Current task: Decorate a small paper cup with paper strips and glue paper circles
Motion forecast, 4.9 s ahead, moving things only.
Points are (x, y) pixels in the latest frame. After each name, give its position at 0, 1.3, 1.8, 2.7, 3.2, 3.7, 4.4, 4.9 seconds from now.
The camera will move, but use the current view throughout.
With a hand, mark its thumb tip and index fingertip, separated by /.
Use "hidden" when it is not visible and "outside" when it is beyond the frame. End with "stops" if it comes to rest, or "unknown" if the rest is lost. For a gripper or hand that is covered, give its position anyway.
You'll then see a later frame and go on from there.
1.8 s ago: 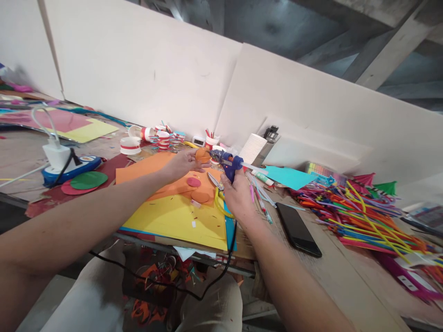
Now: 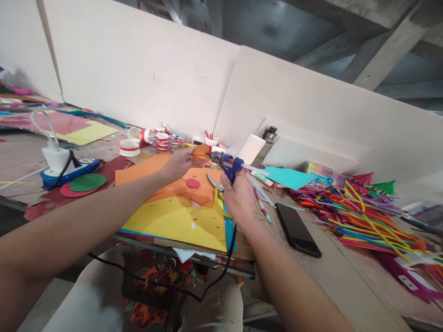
blue hot glue gun: (229, 164) (226, 166) (226, 166) (231, 165) (234, 164) (246, 176) (249, 187) (249, 187)
two-sided orange and red paper circle: (201, 151) (202, 156) (200, 155) (203, 157) (203, 157) (203, 161) (210, 171) (209, 177)
left hand: (208, 161)/(211, 155) (208, 164)/(213, 157) (208, 162)/(211, 157) (208, 164)/(212, 158) (207, 163)/(210, 158) (206, 164)/(208, 163) (213, 177)/(208, 181) (214, 178)/(202, 180)
right hand: (223, 173)/(224, 166) (219, 175)/(220, 167) (220, 175)/(221, 167) (223, 174)/(225, 165) (226, 172)/(227, 167) (238, 177)/(240, 181) (210, 173)/(212, 173) (212, 172)/(213, 175)

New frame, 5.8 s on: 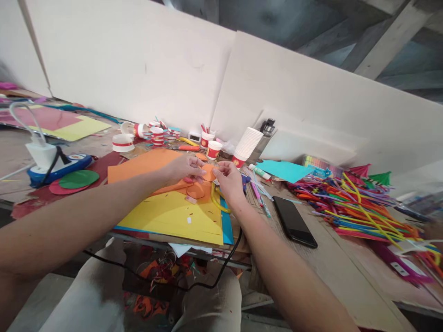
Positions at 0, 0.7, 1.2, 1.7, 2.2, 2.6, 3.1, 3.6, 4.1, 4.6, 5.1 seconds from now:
left hand: (210, 173)/(204, 169) (209, 166)/(205, 167) (209, 164)/(206, 164) (210, 166)/(210, 164) (211, 162)/(212, 162) (212, 163)/(214, 161) (211, 165)/(214, 158) (210, 166)/(215, 160) (209, 172)/(215, 163) (206, 179)/(216, 164) (207, 180)/(215, 166)
right hand: (214, 167)/(218, 165) (214, 167)/(211, 168) (206, 170)/(205, 169) (210, 167)/(208, 168) (213, 169)/(209, 172) (212, 167)/(210, 170) (206, 168)/(209, 167) (207, 171)/(209, 169) (212, 172)/(212, 169) (213, 173)/(214, 168) (211, 174)/(212, 173)

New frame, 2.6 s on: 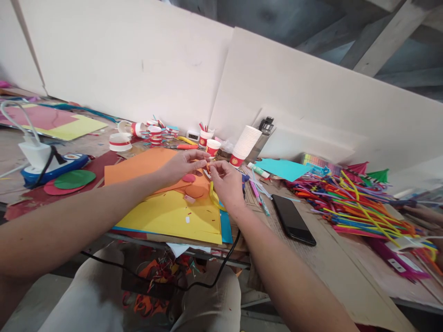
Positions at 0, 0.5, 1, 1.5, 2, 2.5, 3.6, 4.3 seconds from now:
left hand: (211, 162)/(212, 159) (209, 164)/(213, 156) (208, 165)/(214, 158) (207, 171)/(214, 162) (204, 178)/(215, 163) (205, 179)/(213, 165) (207, 179)/(215, 172) (205, 179)/(212, 172)

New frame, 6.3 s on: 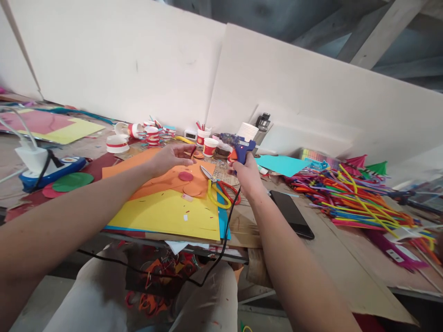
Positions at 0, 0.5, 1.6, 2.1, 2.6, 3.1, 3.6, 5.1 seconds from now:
blue hot glue gun: (239, 146) (223, 151) (223, 151) (219, 153) (226, 150) (216, 155) stops
left hand: (195, 163)/(199, 149) (194, 160)/(195, 144) stops
right hand: (232, 163)/(235, 154) (217, 165)/(218, 153) (217, 167)/(219, 153) (215, 168)/(215, 155) (220, 165)/(222, 146) (215, 169)/(214, 155) stops

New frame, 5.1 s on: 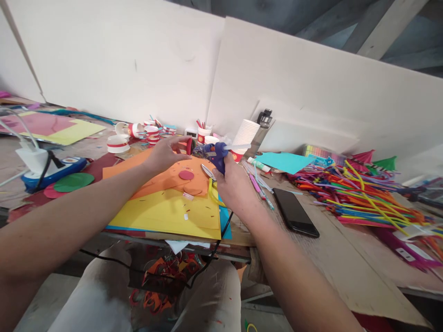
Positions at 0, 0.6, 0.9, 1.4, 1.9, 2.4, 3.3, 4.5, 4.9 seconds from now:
blue hot glue gun: (216, 153) (220, 150) (223, 150) (223, 151) (219, 152) (223, 151) hidden (242, 174) (242, 174)
two-sided orange and red paper circle: (189, 146) (193, 152) (192, 151) (192, 152) (189, 147) (192, 152) (192, 155) (205, 169) (203, 166)
left hand: (194, 157)/(194, 139) (195, 165)/(201, 145) (196, 163)/(200, 143) (196, 164)/(201, 144) (194, 160)/(198, 142) (196, 165)/(200, 146) (197, 164)/(198, 156) (210, 173)/(205, 173) (210, 173)/(205, 174)

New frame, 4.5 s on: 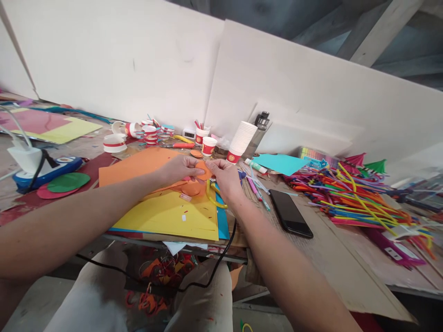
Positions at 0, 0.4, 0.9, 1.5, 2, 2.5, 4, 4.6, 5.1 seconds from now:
two-sided orange and red paper circle: (203, 171) (202, 168) (198, 162) (196, 159) (198, 162) (196, 159) (180, 155) (179, 153) (181, 160)
small orange paper circle: (191, 189) (191, 189) (191, 189) (191, 189) (191, 189) (191, 189) (191, 189) (191, 189) (200, 176)
left hand: (208, 174)/(204, 175) (208, 174)/(203, 175) (197, 150)/(199, 163) (198, 156)/(196, 161) (202, 164)/(197, 167) (200, 161)/(196, 162) (183, 153)/(185, 153) (191, 156)/(189, 154) (190, 165)/(189, 164)
right hand: (206, 160)/(205, 165) (203, 163)/(203, 166) (206, 162)/(198, 161) (200, 154)/(203, 163) (204, 154)/(202, 164) (207, 160)/(204, 160) (205, 157)/(201, 163) (190, 173)/(195, 167) (197, 173)/(201, 179)

